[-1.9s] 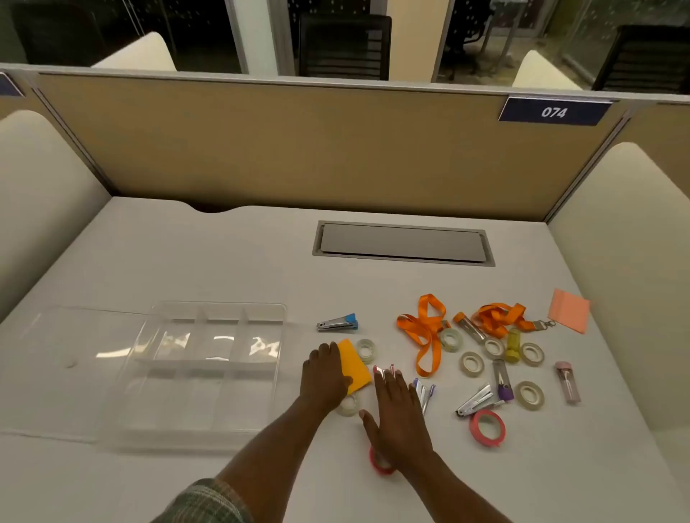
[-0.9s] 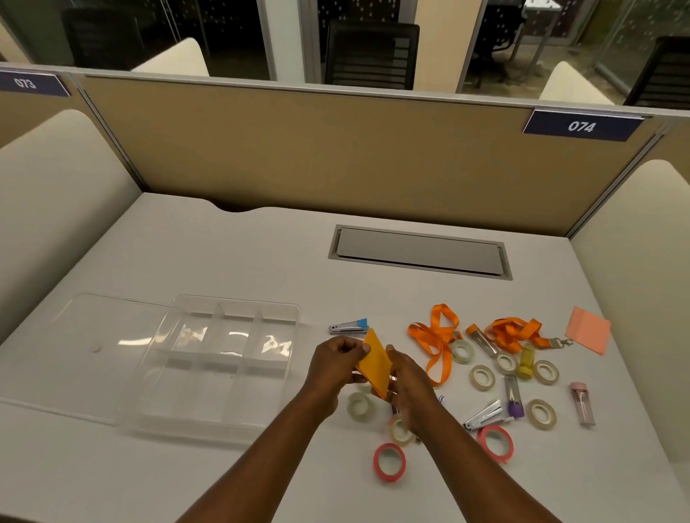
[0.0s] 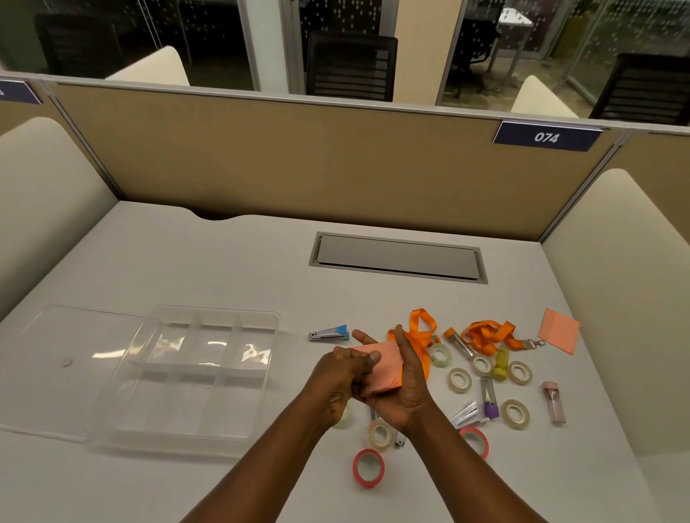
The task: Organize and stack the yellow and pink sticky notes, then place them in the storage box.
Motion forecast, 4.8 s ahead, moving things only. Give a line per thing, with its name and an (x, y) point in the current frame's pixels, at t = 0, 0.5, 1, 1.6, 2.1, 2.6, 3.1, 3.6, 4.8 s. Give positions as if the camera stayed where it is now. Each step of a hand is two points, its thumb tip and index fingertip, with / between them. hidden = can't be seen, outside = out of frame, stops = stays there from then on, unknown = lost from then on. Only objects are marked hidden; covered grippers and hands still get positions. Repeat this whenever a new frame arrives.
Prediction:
yellow sticky note pad: (396, 378) hidden hidden hidden (430, 355) (438, 383) (457, 410) (476, 426) (377, 362)
pink sticky note pad: (382, 367) (395, 364) (408, 365) (425, 361) (380, 449) (416, 483) (435, 497) (437, 502) hidden
left hand: (374, 351)/(367, 357) (399, 388)/(393, 341) (408, 394)/(402, 335) (412, 345)/(411, 328) (360, 357)/(359, 341) (407, 497)/(402, 444) (405, 505)/(417, 442) (411, 484)/(432, 449) (368, 347)/(373, 349)
right hand: (396, 330)/(354, 337) (412, 329)/(370, 349) (424, 328)/(383, 344) (441, 324)/(397, 336) (458, 330)/(414, 332) (465, 359)/(421, 360) (486, 385)/(440, 383) (514, 408)/(463, 396) (354, 360)/(371, 326)

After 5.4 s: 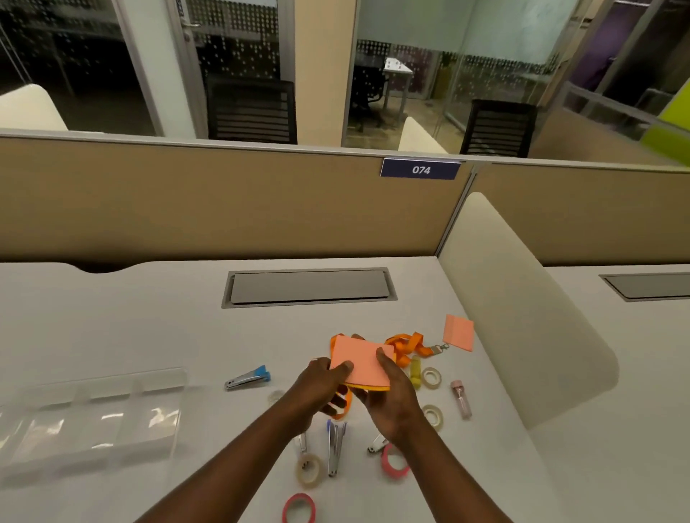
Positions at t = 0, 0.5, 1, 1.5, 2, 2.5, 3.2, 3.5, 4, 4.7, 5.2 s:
yellow sticky note pad: (367, 386) (397, 362) (400, 362) (399, 372) (389, 371) (361, 363) (240, 464) (197, 484) (226, 502) hidden hidden
pink sticky note pad: (362, 362) (390, 338) (395, 338) (394, 347) (383, 346) (353, 340) hidden hidden hidden hidden hidden
pink sticky note pad: (459, 332) (468, 323) (447, 319) (443, 330) (437, 319) (389, 330) (260, 422) (230, 447) (233, 510) (234, 475) (231, 414)
left hand: (351, 363)/(346, 371) (377, 343)/(378, 341) (383, 343)/(383, 340) (383, 353)/(381, 349) (372, 351)/(370, 350) (343, 340)/(342, 341) (242, 419)/(243, 419) (209, 443)/(206, 439) (198, 509)/(205, 514) (202, 479)/(210, 470) (216, 433)/(221, 426)
right hand: (377, 351)/(361, 348) (437, 328)/(452, 318) (443, 327)/(464, 317) (433, 329)/(459, 317) (435, 311)/(442, 301) (382, 322)/(385, 307) (245, 408)/(254, 370) (240, 446)/(239, 434) (252, 514)/(246, 500) (253, 483)/(251, 478) (226, 429)/(225, 425)

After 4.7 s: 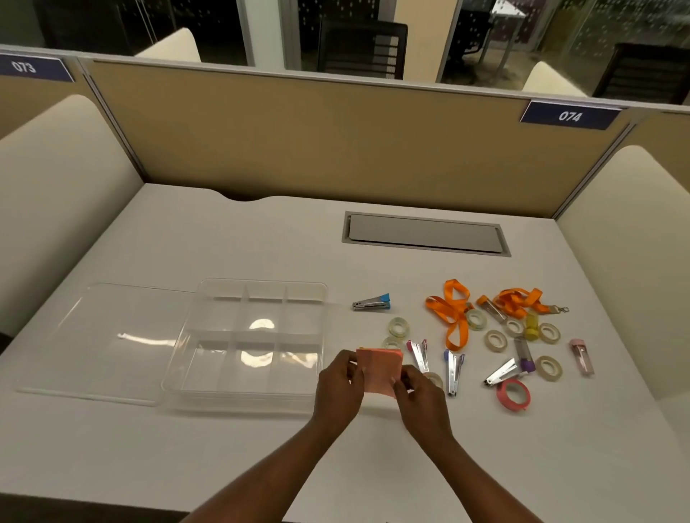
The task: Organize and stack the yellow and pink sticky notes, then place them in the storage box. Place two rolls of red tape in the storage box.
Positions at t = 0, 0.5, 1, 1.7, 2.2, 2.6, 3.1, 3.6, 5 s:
yellow sticky note pad: hidden hidden (349, 339) (301, 371) (303, 370) (308, 365) (311, 363) (303, 373) (303, 373)
pink sticky note pad: (378, 370) (393, 315) hidden hidden hidden hidden hidden hidden hidden
red tape roll: (426, 414) (426, 414) (426, 414) (426, 414) (426, 414) (426, 414) (426, 414) hidden (426, 396)
left hand: (358, 365)/(363, 360) (382, 327)/(385, 322) (326, 328)/(317, 316) (277, 353)/(278, 355) (282, 345)/(285, 346) (290, 344)/(291, 345) (301, 364)/(299, 347) (365, 362)/(361, 347) (420, 386)/(417, 382)
right hand: (396, 379)/(392, 375) (393, 324)/(387, 323) (365, 328)/(360, 321) (316, 355)/(320, 358) (307, 369)/(313, 341) (281, 394)/(291, 374) (289, 400)/(294, 373) (391, 382)/(394, 366) (501, 397)/(504, 393)

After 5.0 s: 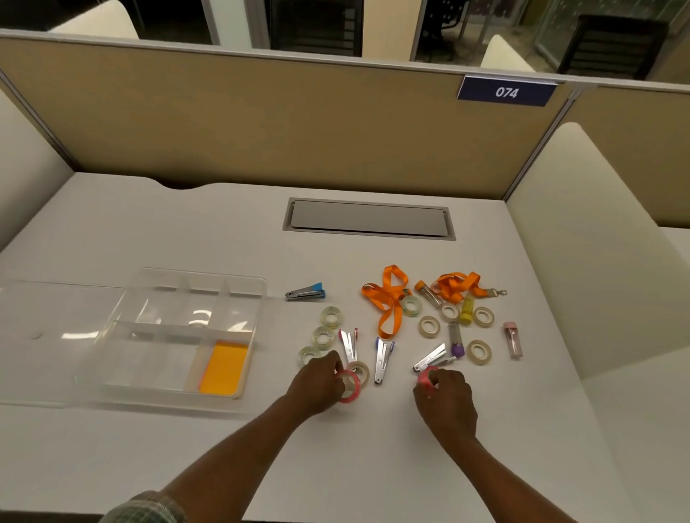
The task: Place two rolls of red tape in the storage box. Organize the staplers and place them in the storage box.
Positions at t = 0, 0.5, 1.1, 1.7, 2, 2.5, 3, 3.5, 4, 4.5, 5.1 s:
red tape roll: (347, 386) (269, 336) (225, 296) (236, 304) (235, 310) (233, 320) stops
red tape roll: (428, 377) (293, 339) (244, 306) (245, 308) (248, 318) stops
pink-tipped metal stapler: (348, 345) (348, 345) (348, 345) (348, 345) (348, 345) (348, 345) (354, 336) (358, 337) (341, 323) (256, 312) (182, 292)
purple-tipped metal stapler: (383, 359) (383, 359) (383, 359) (383, 359) (383, 359) (382, 357) (382, 356) (384, 356) (370, 332) (284, 311) (194, 301)
left hand: (339, 377)/(338, 373) (258, 331)/(258, 331) (228, 300)/(218, 304) (236, 308)/(230, 305) (244, 305)/(231, 298) (320, 330)/(313, 318) (363, 347)/(348, 325) (360, 348)/(353, 331) (347, 314)/(345, 308) (246, 290)/(265, 300) (181, 281)/(187, 276)
right hand: (421, 385)/(426, 380) (281, 344)/(290, 348) (242, 311)/(243, 303) (246, 314)/(244, 296) (262, 321)/(265, 304) (348, 334)/(350, 324) (373, 358)/(397, 332) (377, 368)/(389, 343) (367, 330)/(373, 316) (284, 293)/(266, 299) (196, 283)/(195, 277)

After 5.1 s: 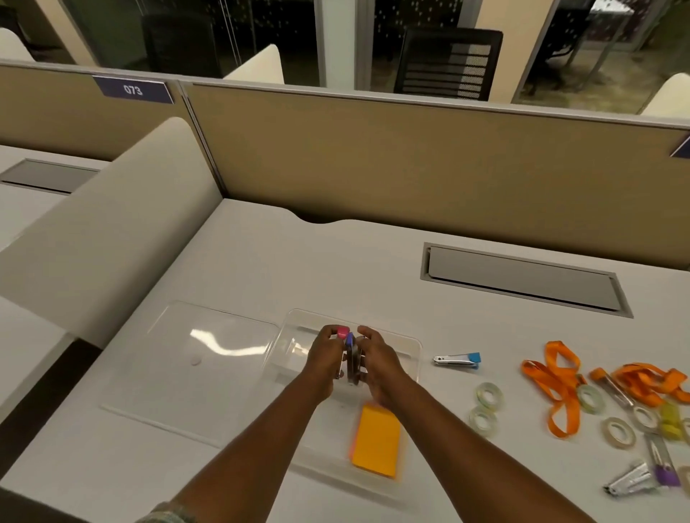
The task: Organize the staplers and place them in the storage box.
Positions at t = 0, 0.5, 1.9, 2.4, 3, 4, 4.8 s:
pink-tipped metal stapler: (343, 347) (347, 351) (351, 359) stops
blue-tipped metal stapler: (457, 360) (457, 360) (469, 359) (530, 357) (541, 391) (366, 361) (346, 345)
white-tipped metal stapler: (631, 480) (631, 480) (631, 480) (630, 475) (593, 459) (407, 374) (357, 346)
left hand: (344, 336)/(348, 330) (345, 317)/(356, 339) (488, 387)/(470, 368) (550, 387)/(545, 375) (554, 410)/(548, 368) (373, 367)/(369, 342) (353, 355)/(347, 331)
right hand: (360, 340)/(355, 332) (353, 321)/(344, 333) (589, 445)/(579, 448) (618, 469)/(661, 466) (605, 454)/(614, 440) (405, 365)/(401, 354) (352, 350)/(358, 333)

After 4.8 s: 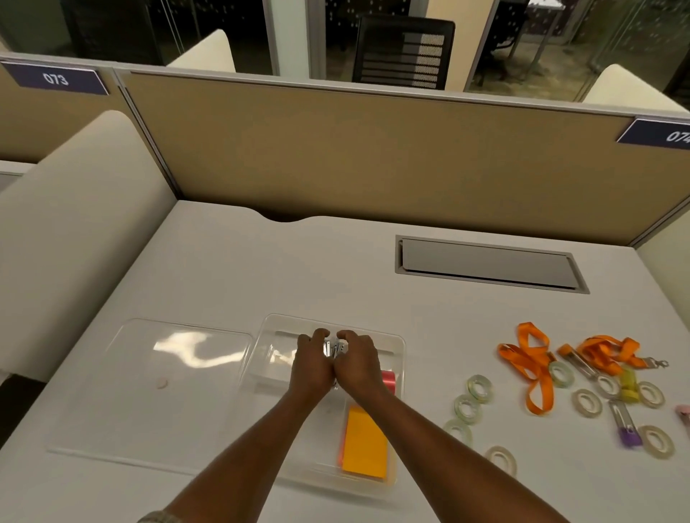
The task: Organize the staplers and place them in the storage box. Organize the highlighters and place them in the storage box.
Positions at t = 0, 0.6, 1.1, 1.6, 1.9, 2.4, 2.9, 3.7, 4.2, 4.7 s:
blue-tipped metal stapler: (328, 348) (332, 356) (336, 362) stops
white-tipped metal stapler: (339, 348) (341, 357) (343, 364) stops
orange-capped clear highlighter: (578, 362) (578, 362) (578, 362) (578, 362) (578, 362) (567, 352) (574, 378) (576, 395) (507, 384) (411, 394)
purple-capped clear highlighter: (624, 424) (624, 424) (624, 424) (624, 424) (624, 424) (624, 424) (624, 424) (624, 418) (534, 404) (382, 411)
left hand: (336, 359)/(327, 334) (376, 350)/(371, 341) (492, 376)/(485, 369) (556, 395)/(545, 387) (556, 395)/(547, 390) (551, 391)/(541, 386) (598, 376)/(593, 385) (605, 405)/(588, 409) (526, 397)/(519, 396) (337, 395)/(346, 399)
right hand: (335, 353)/(339, 334) (381, 356)/(381, 348) (506, 386)/(503, 377) (594, 401)/(592, 394) (598, 387)/(594, 375) (590, 361)/(577, 341) (594, 398)/(588, 379) (625, 421)/(631, 404) (537, 396)/(538, 379) (384, 403)/(376, 393)

